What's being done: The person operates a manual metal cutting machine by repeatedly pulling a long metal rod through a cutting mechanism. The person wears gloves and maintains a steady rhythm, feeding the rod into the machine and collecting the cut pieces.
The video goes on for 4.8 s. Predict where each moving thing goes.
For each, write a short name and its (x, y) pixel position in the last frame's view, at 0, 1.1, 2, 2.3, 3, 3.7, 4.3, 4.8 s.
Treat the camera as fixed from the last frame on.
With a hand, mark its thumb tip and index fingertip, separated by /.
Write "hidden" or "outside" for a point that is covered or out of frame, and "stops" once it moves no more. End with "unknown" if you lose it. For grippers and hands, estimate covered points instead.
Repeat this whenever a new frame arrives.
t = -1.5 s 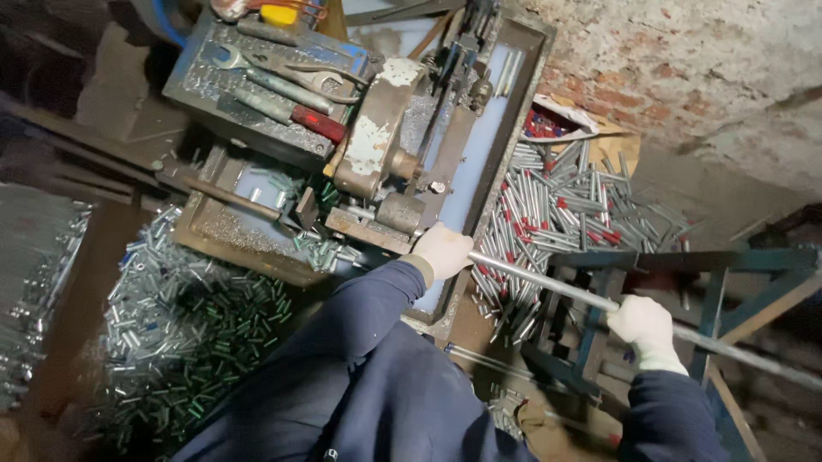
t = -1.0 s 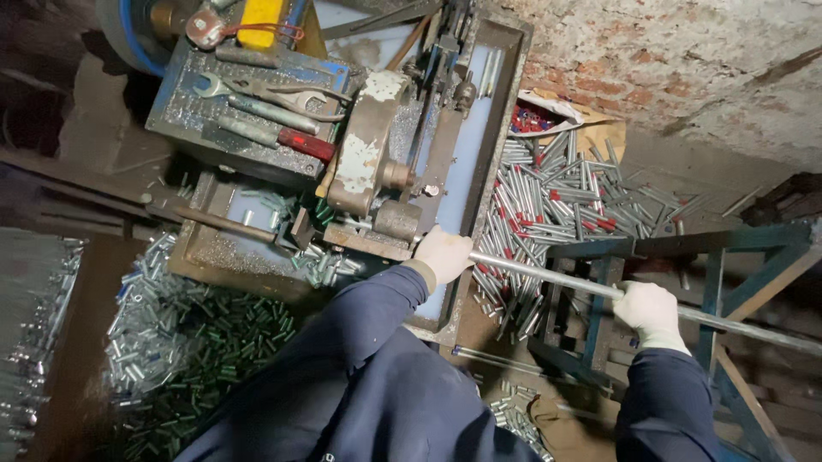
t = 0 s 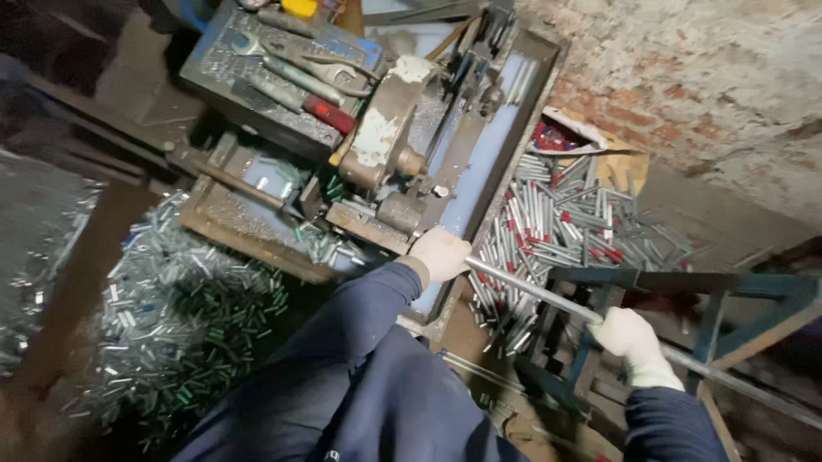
long silver metal rod: (584, 312) (590, 310) (588, 310) (590, 309) (581, 300) (589, 311) (593, 305) (588, 295)
right hand: (589, 325)/(610, 330) (629, 320)/(639, 330) (598, 321)/(608, 324) (601, 325)/(611, 326) (610, 314)/(614, 322) (592, 320)/(611, 312) (598, 312)/(614, 319) (601, 311)/(618, 315)

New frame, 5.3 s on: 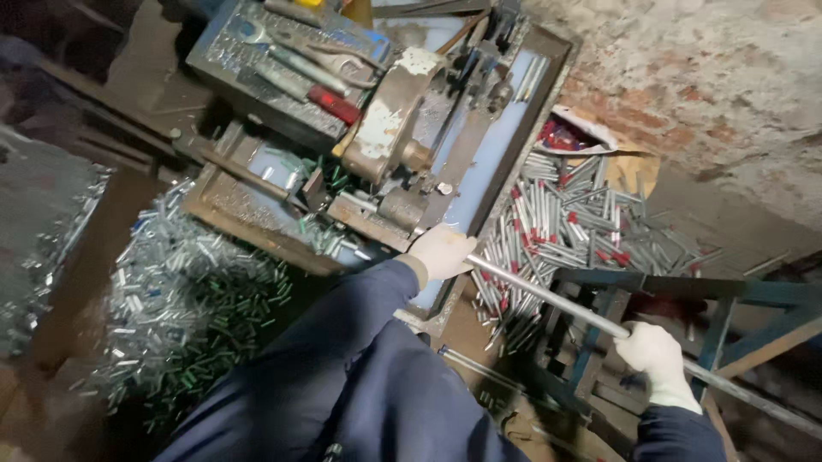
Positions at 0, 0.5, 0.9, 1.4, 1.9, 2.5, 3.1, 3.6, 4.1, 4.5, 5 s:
right hand: (617, 338)/(619, 332) (593, 334)/(605, 332) (594, 331)/(609, 332) (600, 328)/(612, 336) (603, 325)/(609, 322) (582, 327)/(596, 329) (588, 319)/(610, 321) (599, 322)/(610, 315) (604, 330)/(612, 337) (597, 332)/(616, 337) (602, 332)/(619, 338)

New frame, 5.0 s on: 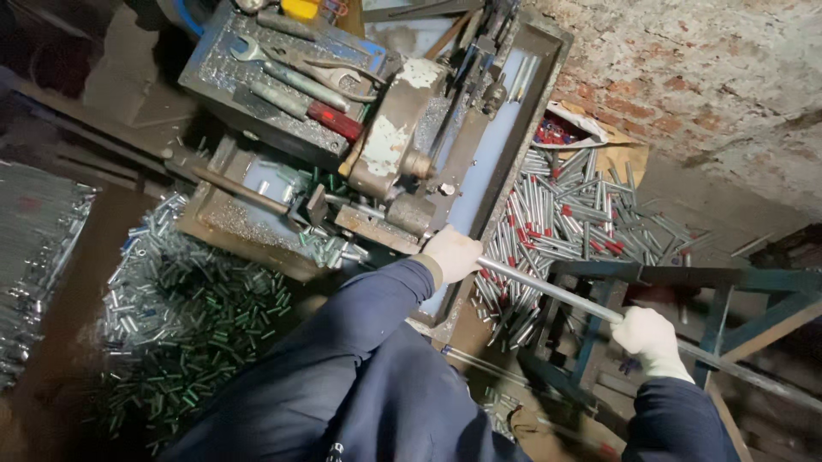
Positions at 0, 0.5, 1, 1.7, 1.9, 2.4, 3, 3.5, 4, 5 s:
right hand: (609, 323)/(625, 328) (614, 317)/(626, 314) (593, 321)/(614, 313) (603, 317)/(620, 317) (608, 309)/(620, 313) (615, 322)/(624, 315) (611, 321)/(613, 321) (597, 323)/(609, 325) (604, 317)/(621, 322) (589, 310)/(611, 309)

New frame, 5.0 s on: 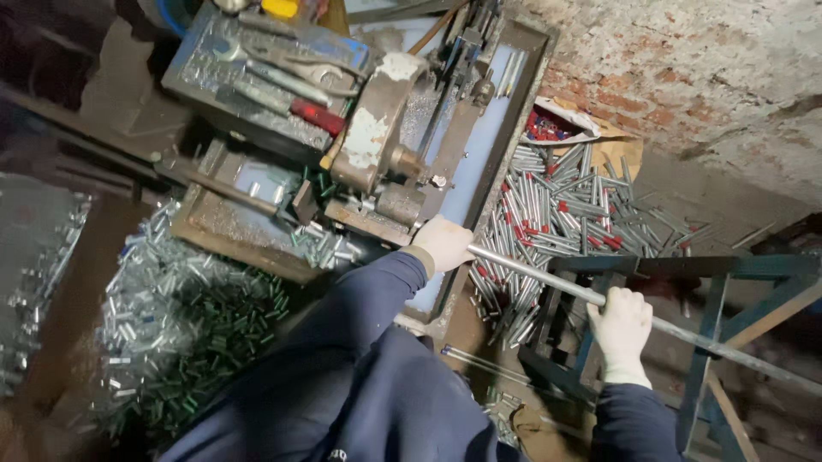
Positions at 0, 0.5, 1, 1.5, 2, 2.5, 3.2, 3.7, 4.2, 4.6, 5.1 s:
right hand: (588, 307)/(610, 305) (587, 316)/(605, 321) (599, 308)/(617, 310) (621, 319)/(631, 316) (603, 318)/(613, 314) (604, 318)/(618, 319) (613, 314)/(616, 310) (593, 317)/(610, 312) (593, 315)/(610, 317) (603, 307)/(616, 307) (632, 317)/(644, 324)

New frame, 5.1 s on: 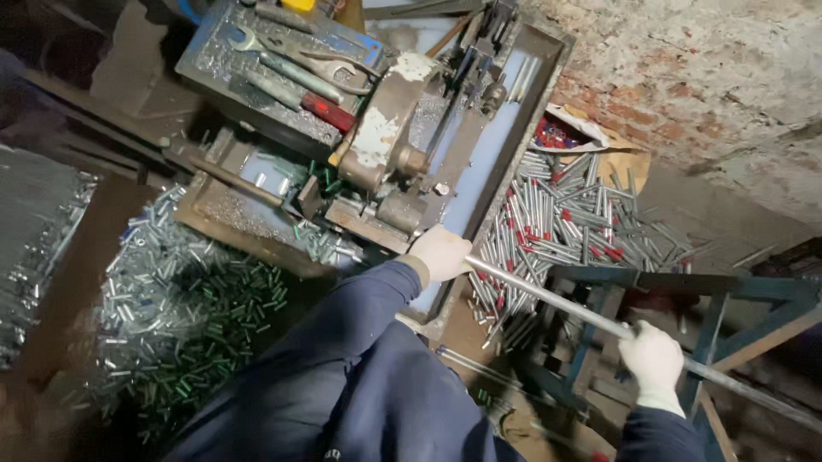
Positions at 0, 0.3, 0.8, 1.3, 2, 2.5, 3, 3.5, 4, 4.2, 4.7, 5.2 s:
right hand: (628, 329)/(638, 336) (600, 327)/(611, 327) (601, 327)/(615, 327) (612, 320)/(614, 319) (588, 322)/(606, 318) (591, 319)/(608, 326) (596, 309)/(612, 315) (618, 329)/(622, 328) (616, 316)/(620, 339) (596, 330)/(602, 328) (593, 329)/(601, 325) (598, 321)/(613, 331)

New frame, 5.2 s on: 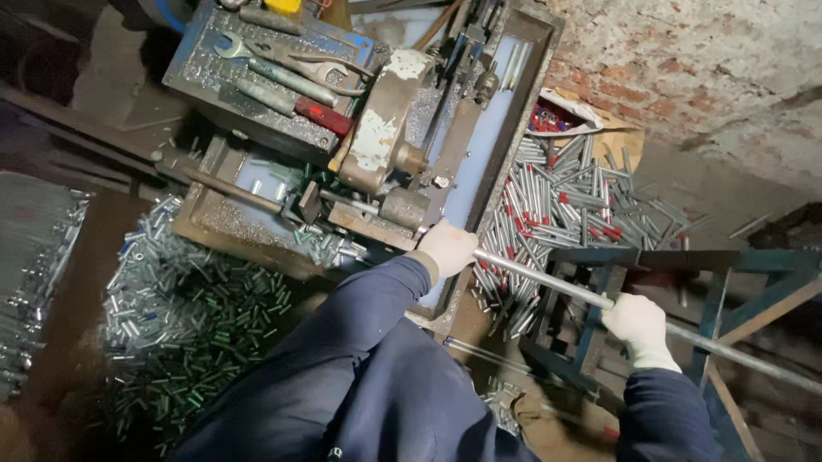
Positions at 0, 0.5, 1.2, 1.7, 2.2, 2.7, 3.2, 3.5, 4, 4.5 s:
right hand: (602, 305)/(617, 314) (603, 293)/(610, 305) (586, 309)/(607, 307) (601, 298)/(616, 305) (598, 296)/(609, 297) (601, 309)/(611, 305) (602, 311)/(613, 309) (605, 304)/(619, 313) (604, 299)/(617, 305) (586, 308)/(608, 302)

